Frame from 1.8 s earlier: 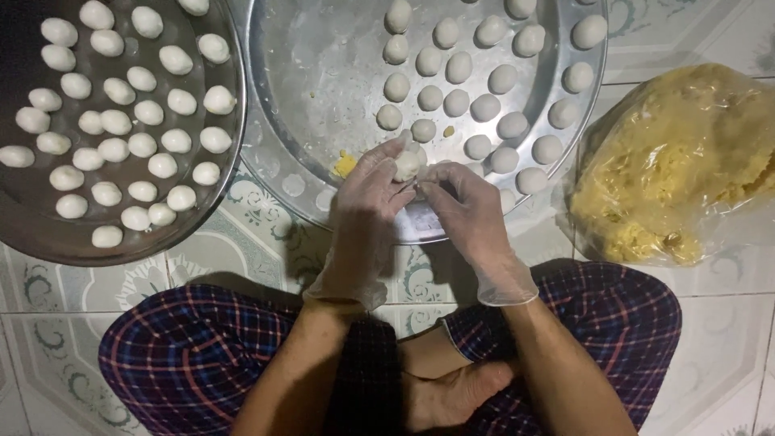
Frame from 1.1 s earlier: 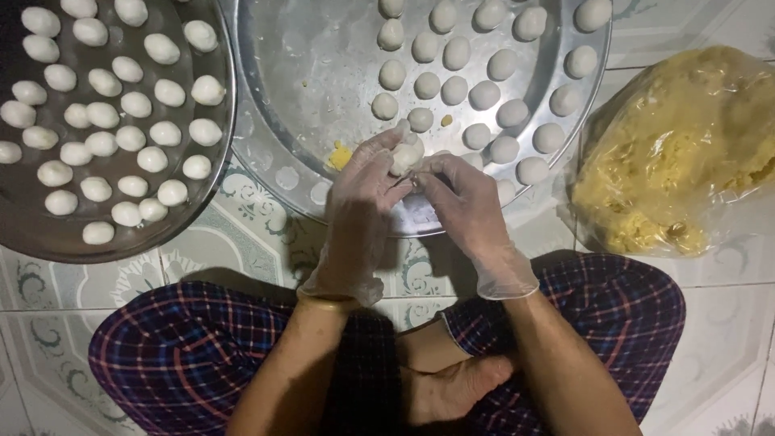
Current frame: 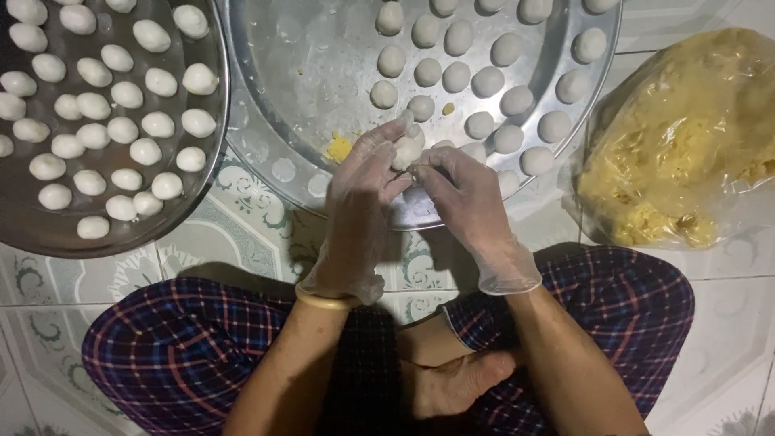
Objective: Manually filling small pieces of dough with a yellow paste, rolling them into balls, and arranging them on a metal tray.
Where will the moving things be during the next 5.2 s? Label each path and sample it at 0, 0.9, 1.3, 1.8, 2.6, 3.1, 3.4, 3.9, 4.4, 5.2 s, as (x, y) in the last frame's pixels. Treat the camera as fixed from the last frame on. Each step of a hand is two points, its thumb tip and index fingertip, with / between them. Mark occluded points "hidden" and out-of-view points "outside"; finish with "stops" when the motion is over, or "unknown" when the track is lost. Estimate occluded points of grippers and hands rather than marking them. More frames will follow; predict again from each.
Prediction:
left hand: (387, 152)/(406, 124) (388, 153)/(409, 126) (390, 154)/(409, 124) (390, 152)/(411, 124) (391, 151)/(410, 123) (390, 153)/(410, 126) (392, 152)/(412, 124) (392, 154)/(411, 125) (390, 156)/(409, 127) (412, 165)/(412, 143)

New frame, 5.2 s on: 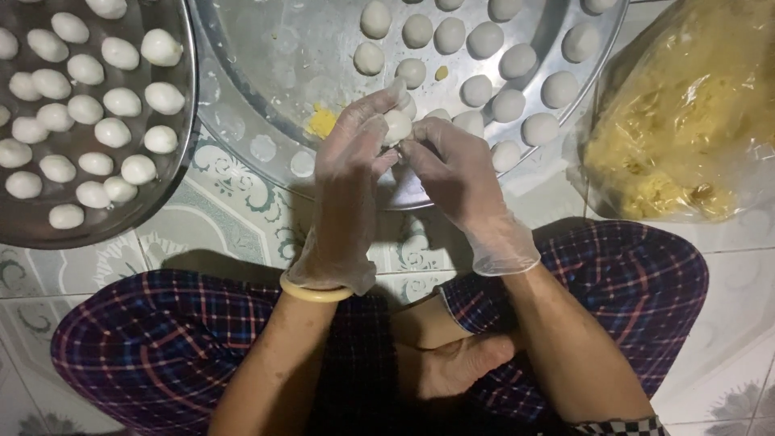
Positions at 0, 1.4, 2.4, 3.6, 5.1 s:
white dough ball: (395, 126) (395, 129) (396, 129) (396, 122) (409, 108)
left hand: (401, 138)/(401, 113) (404, 154)/(404, 122) (409, 151)/(405, 122) (397, 135)/(393, 99) (418, 121)/(407, 107)
right hand: (409, 141)/(408, 153) (406, 153)/(402, 157) (407, 151)/(404, 159) (413, 139)/(406, 147) (422, 114)/(429, 117)

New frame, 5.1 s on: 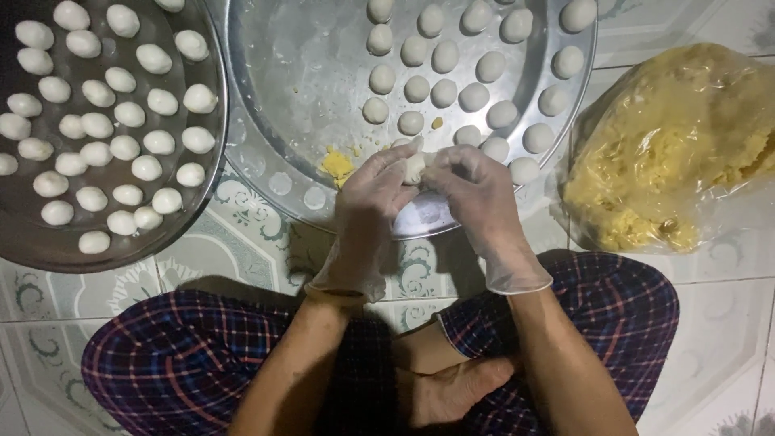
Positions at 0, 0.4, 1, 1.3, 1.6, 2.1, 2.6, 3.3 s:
left hand: (422, 179)/(412, 167) (428, 174)/(413, 147) (400, 165)/(411, 149) (409, 179)/(412, 142) (446, 191)/(439, 157) (447, 189)/(430, 177) (432, 194)/(430, 187) (440, 184)/(428, 180)
right hand: (426, 173)/(431, 176) (429, 170)/(436, 144) (452, 156)/(446, 133) (454, 167)/(453, 132) (449, 164)/(450, 137) (450, 165)/(447, 136) (427, 176)/(433, 156) (417, 174)/(423, 136)

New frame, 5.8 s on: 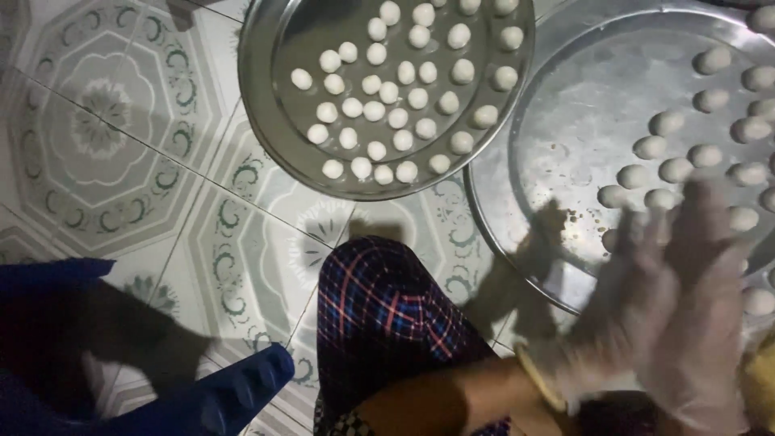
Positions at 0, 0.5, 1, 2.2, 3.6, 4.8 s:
white dough ball: hidden (538, 268) hidden (357, 115) stops
white dough ball: hidden (609, 339) hidden (691, 312) (669, 246) (680, 237)
left hand: (631, 229)/(632, 192) (559, 302)/(582, 258) (259, 127)/(255, 116) (677, 305)/(666, 293) (651, 239)/(640, 244) (665, 238)/(654, 212)
right hand: (660, 264)/(634, 222) (695, 252)/(689, 211) (694, 282)/(688, 260) (647, 312)/(641, 301) (679, 309)/(692, 280) (655, 290)/(646, 275)

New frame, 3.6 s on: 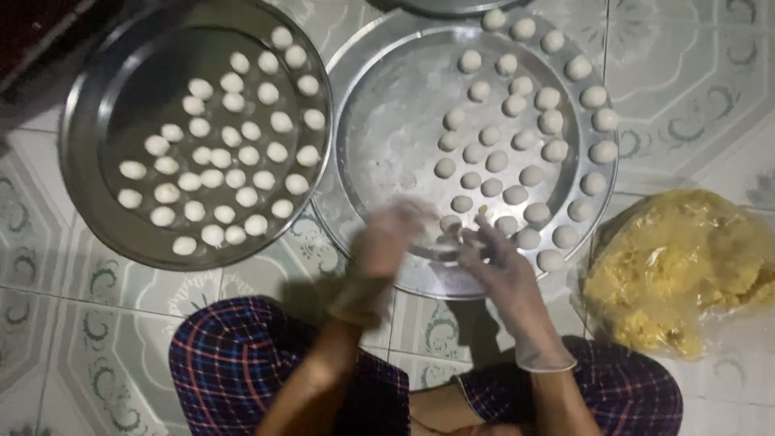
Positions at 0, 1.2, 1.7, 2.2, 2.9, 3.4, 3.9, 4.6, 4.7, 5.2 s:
white dough ball: (418, 218) (424, 209) (465, 235) (464, 233) (464, 239) (467, 239) (469, 240) (467, 242) stops
left hand: (425, 213)/(428, 217) (436, 209)/(430, 190) (450, 240)/(458, 222) (468, 242)/(457, 226) (461, 233)/(457, 221) (456, 236)/(460, 221) (459, 231)/(462, 219) (458, 235)/(464, 228) (457, 234)/(463, 227) (451, 235)/(459, 230)
right hand: (461, 257)/(476, 230) (446, 248)/(446, 238) (458, 247)/(456, 233) (458, 246)/(473, 218) (465, 246)/(465, 230) (467, 245)/(467, 230) (468, 246)/(465, 229) (467, 247)/(462, 233) stops

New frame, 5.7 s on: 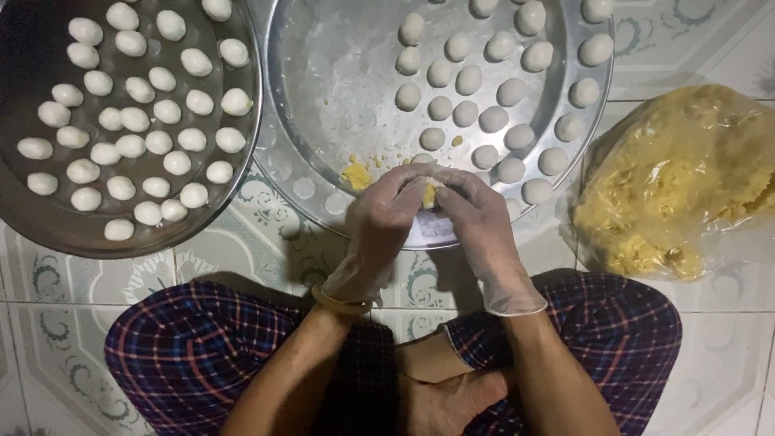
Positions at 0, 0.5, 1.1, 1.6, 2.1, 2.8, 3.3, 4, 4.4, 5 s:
white dough ball: (430, 191) (429, 193) (427, 191) (428, 196) (427, 197) (426, 198) (424, 199) (425, 199) (434, 196) (423, 208)
left hand: (427, 182)/(425, 177) (427, 187)/(431, 174) (437, 188)/(435, 179) (438, 195)/(434, 189) (444, 204)/(437, 180) (439, 202)/(436, 178) (434, 204)/(436, 180) (429, 194)/(416, 196) (422, 186)/(416, 196) (443, 204)/(440, 177)
right hand: (438, 194)/(431, 180) (437, 196)/(432, 182) (436, 197)/(431, 184) (434, 201)/(429, 189) (434, 202)/(431, 189) (436, 201)/(433, 188) (434, 202)/(433, 188) (435, 203)/(431, 188) (438, 199)/(438, 181) (422, 210)/(423, 197)

